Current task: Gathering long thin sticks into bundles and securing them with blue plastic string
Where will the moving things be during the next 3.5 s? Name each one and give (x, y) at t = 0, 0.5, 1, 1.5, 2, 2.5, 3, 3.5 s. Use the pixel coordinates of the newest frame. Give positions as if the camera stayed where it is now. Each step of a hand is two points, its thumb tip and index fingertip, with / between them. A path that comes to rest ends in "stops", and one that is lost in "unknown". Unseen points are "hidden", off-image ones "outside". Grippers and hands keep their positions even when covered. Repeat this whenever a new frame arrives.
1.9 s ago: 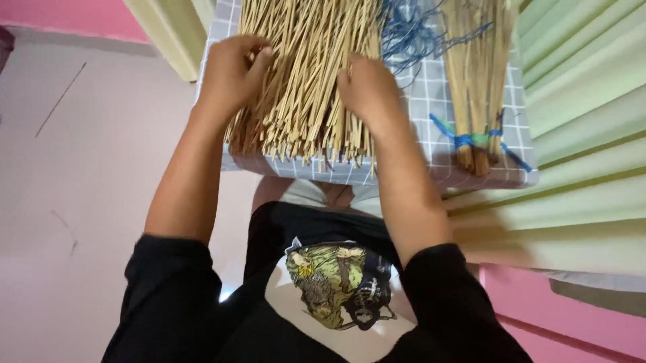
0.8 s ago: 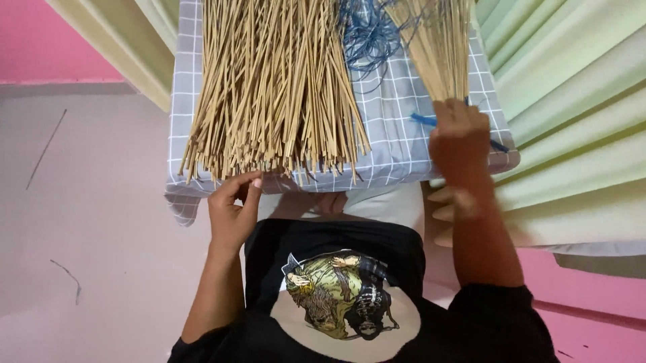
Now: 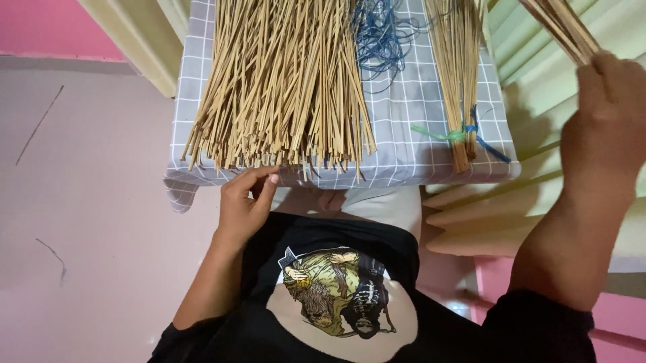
bundle of long thin sticks: (565, 28) (427, 53) (362, 64) (419, 69) (413, 88) (447, 92) (232, 106) (132, 127)
blue plastic string: (492, 117) (417, 122) (357, 130) (369, 135) (365, 152) (405, 164) (359, 205) (276, 116)
left hand: (277, 178)/(277, 170) (393, 145)/(389, 97) (351, 131)/(357, 104) (355, 143)/(359, 132) (348, 145)/(354, 145) (350, 166)/(345, 117) (275, 121)/(293, 160) (158, 111)/(191, 123)
right hand: (589, 86)/(582, 66) (440, 116)/(443, 95) (371, 128)/(370, 114) (368, 118)/(370, 106) (373, 129)/(372, 113) (364, 170)/(360, 152) (346, 207)/(335, 183) (584, 147)/(575, 147)

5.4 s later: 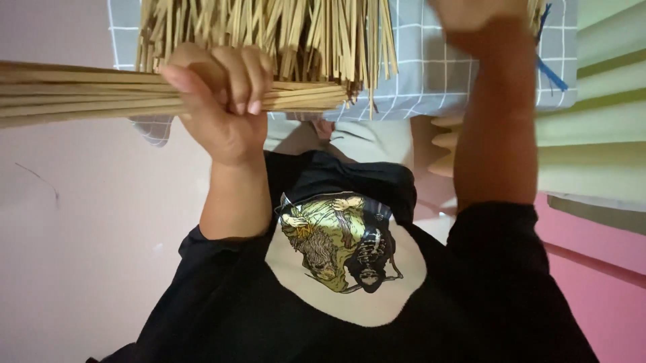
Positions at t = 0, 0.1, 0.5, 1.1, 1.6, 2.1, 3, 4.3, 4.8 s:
bundle of long thin sticks: (126, 93) (137, 94) (177, 36) outside outside outside outside outside outside
left hand: (166, 78)/(216, 102) (193, 81)/(233, 111) (308, 111)/(318, 104) (318, 112)/(318, 99) (323, 121)/(323, 112) (330, 143)/(337, 139) (278, 41)/(283, 41) (351, 57)/(353, 57) (283, 22)/(281, 31)

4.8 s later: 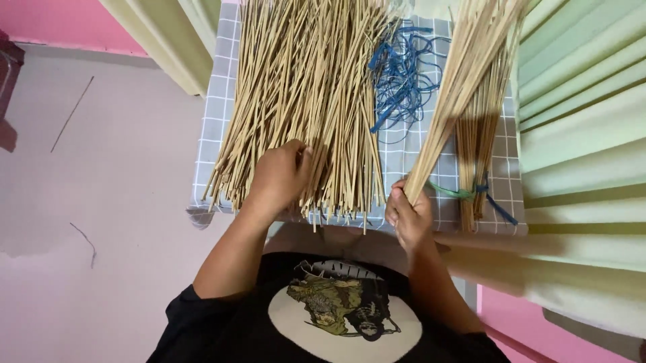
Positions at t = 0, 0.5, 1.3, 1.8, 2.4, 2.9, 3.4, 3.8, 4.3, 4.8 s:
bundle of long thin sticks: (459, 91) (444, 75) (421, 67) (429, 74) (392, 71) (427, 73) (438, 78) (411, 78) (456, 82) (424, 88)
left hand: (310, 155)/(307, 157) (315, 157)/(305, 151) (322, 153)/(327, 154) (302, 143)/(293, 138) (358, 175)/(356, 180) (350, 171)/(348, 181) (302, 140)/(297, 141) (354, 194)/(353, 183) (299, 171)/(300, 167) (356, 210)/(353, 192)
right hand: (397, 188)/(395, 185) (402, 186)/(387, 187) (371, 178)/(369, 186) (385, 182)/(380, 186) (353, 187)/(356, 193) (369, 185)/(365, 190) (385, 185)/(381, 191) (368, 184)/(365, 183) (405, 177)/(393, 174) (371, 181)/(368, 181)

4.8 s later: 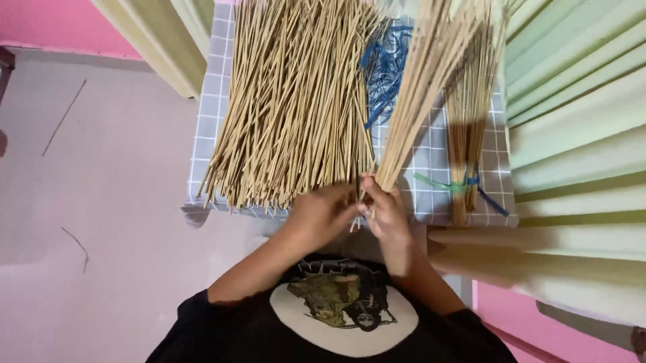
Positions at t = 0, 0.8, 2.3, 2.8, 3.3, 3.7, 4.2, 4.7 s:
bundle of long thin sticks: (419, 86) (404, 104) (391, 112) (410, 117) (387, 123) (415, 122) (391, 127) (413, 117)
left hand: (355, 204)/(352, 187) (341, 183)/(335, 171) (337, 189)/(341, 175) (325, 156)/(316, 148) (344, 189)/(347, 171) (308, 159)/(304, 145) (346, 194)/(350, 172) (312, 156)/(300, 147)
right hand: (369, 177)/(367, 177) (376, 180)/(372, 177) (361, 176)/(365, 174) (369, 173)/(375, 169) (356, 179)/(361, 172) (373, 168)/(380, 162) (350, 177)/(356, 171) (369, 175)/(375, 168)

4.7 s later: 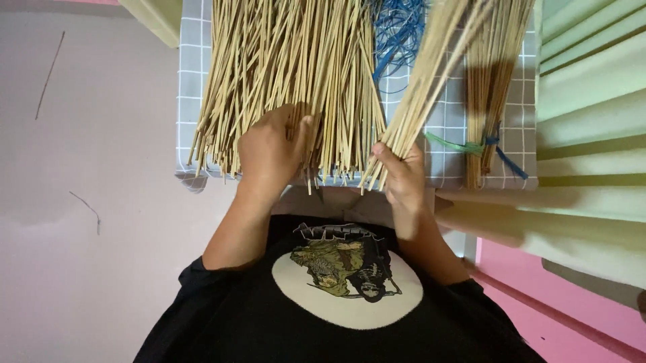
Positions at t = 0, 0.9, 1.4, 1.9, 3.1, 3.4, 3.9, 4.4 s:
bundle of long thin sticks: (429, 71) (434, 65) (406, 67) (441, 52) (398, 63) (422, 60) (436, 64) (406, 74)
left hand: (310, 122)/(296, 111) (285, 114)/(279, 106) (345, 152)/(356, 127) (286, 98)/(284, 88) (343, 106)/(347, 82) (297, 79)/(306, 51) (283, 91)/(279, 54) (347, 118)/(346, 89)
right hand: (375, 141)/(382, 132) (385, 136)/(391, 130) (358, 130)/(365, 125) (404, 117)/(399, 118) (366, 95)/(365, 88) (398, 101)/(392, 88) (410, 116)/(404, 105) (386, 123)/(380, 119)

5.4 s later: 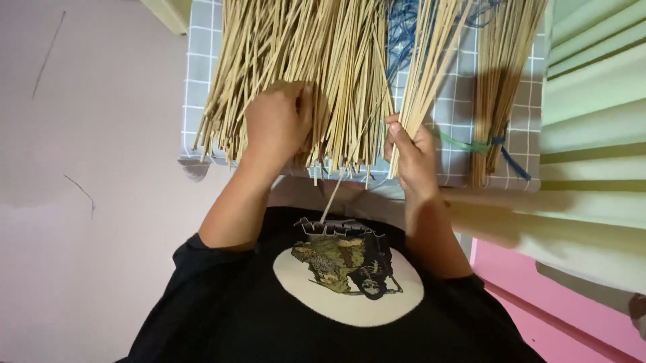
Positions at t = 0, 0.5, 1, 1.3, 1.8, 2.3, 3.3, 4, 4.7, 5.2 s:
bundle of long thin sticks: (429, 66) (438, 75) (449, 66) (440, 56) (377, 60) (436, 59) (413, 64) (438, 55) (476, 62) (429, 80)
single thin stick: (332, 198) (345, 195) (322, 172) hidden hidden hidden hidden hidden hidden hidden
left hand: (308, 91)/(303, 96) (347, 213)/(320, 209) (312, 182)/(323, 175) (312, 118)/(318, 111) (356, 139)/(361, 134) (236, 77)/(241, 80) (299, 111)/(302, 108) (302, 136)/(309, 119) (244, 103)/(242, 90) (316, 132)/(321, 119)
right hand: (395, 124)/(390, 121) (404, 131)/(399, 128) (408, 131)/(403, 128) (400, 131)/(395, 129) (343, 155)/(348, 152) (391, 139)/(388, 148) (378, 133)/(369, 133) (398, 128)/(385, 134) (421, 126)/(407, 130) (382, 142)/(373, 143)

